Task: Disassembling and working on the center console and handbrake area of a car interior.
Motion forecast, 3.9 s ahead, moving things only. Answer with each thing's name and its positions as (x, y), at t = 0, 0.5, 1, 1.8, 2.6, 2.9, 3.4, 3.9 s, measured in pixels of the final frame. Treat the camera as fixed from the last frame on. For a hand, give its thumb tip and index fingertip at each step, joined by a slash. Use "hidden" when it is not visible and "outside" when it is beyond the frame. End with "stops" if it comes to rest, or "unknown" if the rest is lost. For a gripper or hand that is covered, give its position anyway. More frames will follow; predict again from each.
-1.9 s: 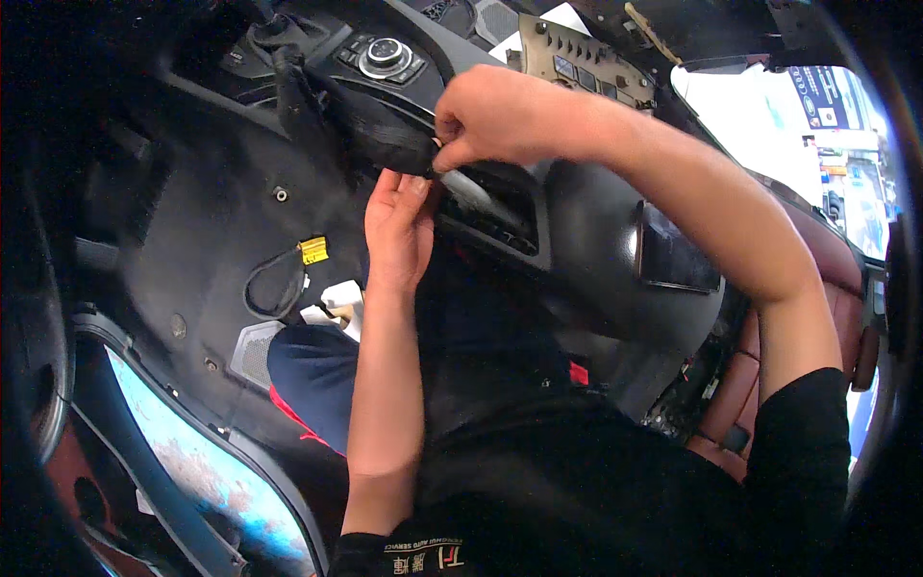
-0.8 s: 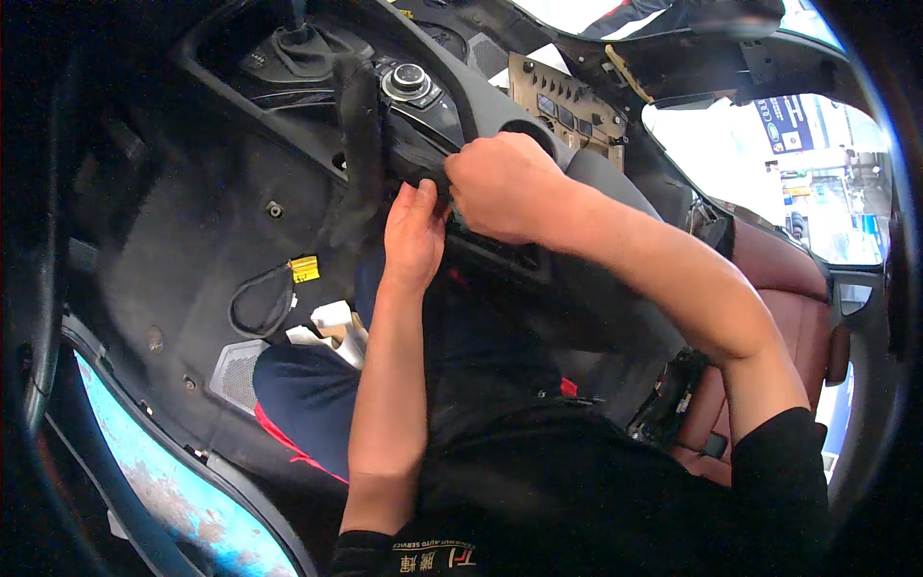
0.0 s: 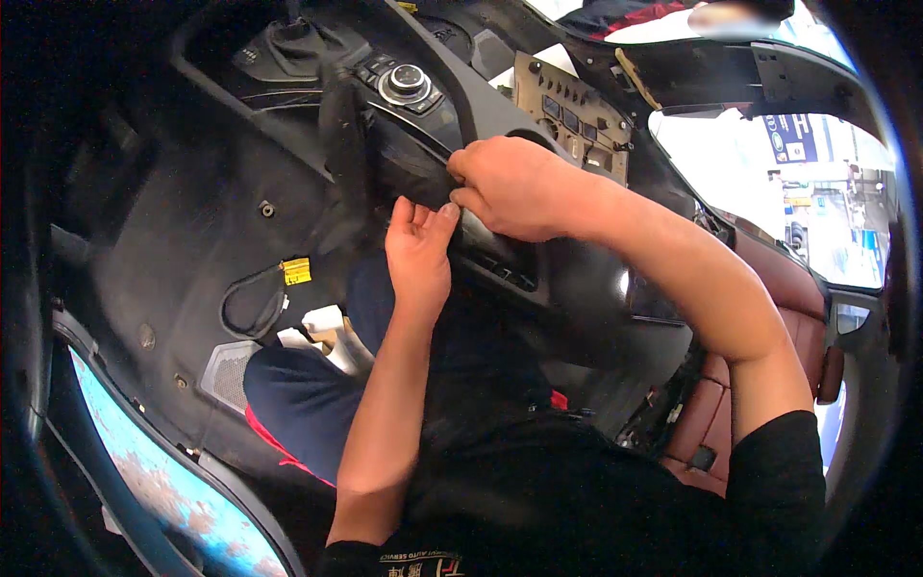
black leather handbrake boot: (372, 156) (364, 159) (334, 157) (363, 174) (470, 233) (459, 230) (476, 249) (483, 255)
left hand: (455, 207)/(440, 190) (444, 199)/(431, 180) (395, 190)/(411, 179) (321, 222)/(371, 197) (399, 234)/(381, 185) (425, 218)/(397, 178) (456, 215)/(413, 186) (484, 254)/(430, 211)
right hand: (466, 196)/(478, 183) (494, 170)/(477, 162) (467, 221)/(464, 197) (395, 112)/(332, 97) (550, 304)/(549, 292) (513, 288)/(496, 233) (484, 233)/(493, 218) (478, 231)/(497, 209)

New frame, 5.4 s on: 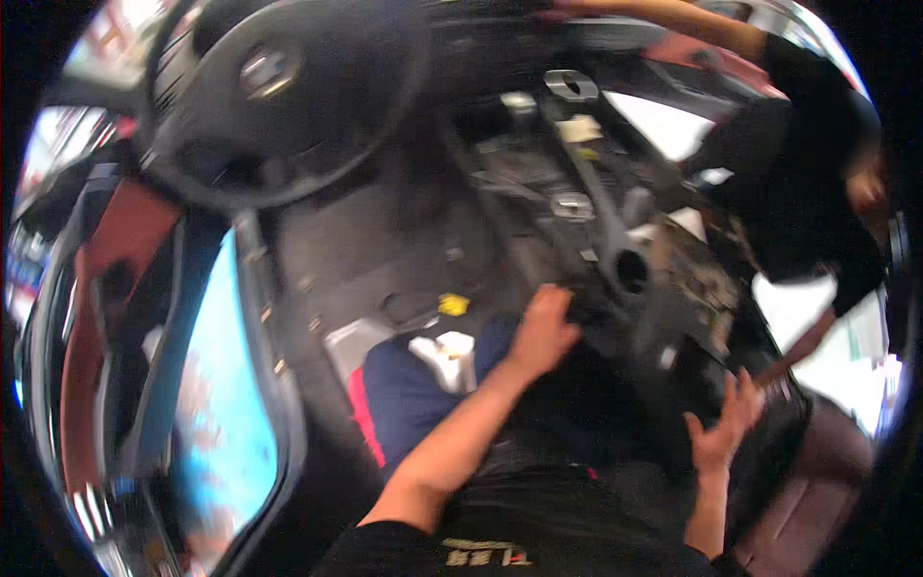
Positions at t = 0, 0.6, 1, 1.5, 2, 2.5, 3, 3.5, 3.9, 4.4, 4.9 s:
black leather handbrake boot: (577, 293) (566, 291) (574, 275) (578, 273) (573, 297) (582, 306) (579, 305) (587, 304) (580, 261) (547, 211) (546, 207)
left hand: (565, 328)/(563, 294) (545, 309)/(547, 294) (551, 288)/(547, 278) (575, 280)/(541, 237) (564, 306)/(550, 288) (551, 311)/(521, 267) (568, 314)/(560, 288) (567, 300)/(547, 267) (539, 291)/(542, 270) (509, 245)/(503, 220) (545, 255)/(546, 249)
right hand: (686, 411)/(730, 373) (694, 404)/(731, 381) (704, 400)/(736, 382) (705, 403)/(736, 383) (704, 413)/(737, 390) (634, 394)/(655, 361) (588, 318)/(598, 285) (607, 350)/(614, 330) (614, 308)/(617, 296) (577, 221)/(574, 217) (558, 204)/(552, 198)

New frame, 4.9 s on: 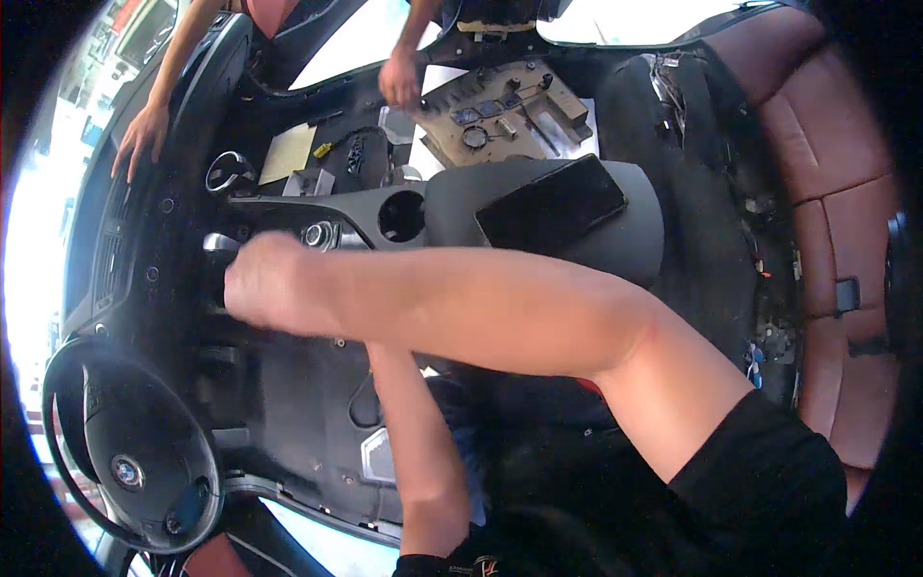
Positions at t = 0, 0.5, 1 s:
black leather handbrake boot: (295, 290) (306, 272) (328, 282)
left hand: (352, 295)/(354, 282) (315, 270)/(335, 259) (304, 262)/(320, 252)
right hand: (272, 309)/(269, 307) (546, 420)/(528, 405) (588, 384)/(583, 370)

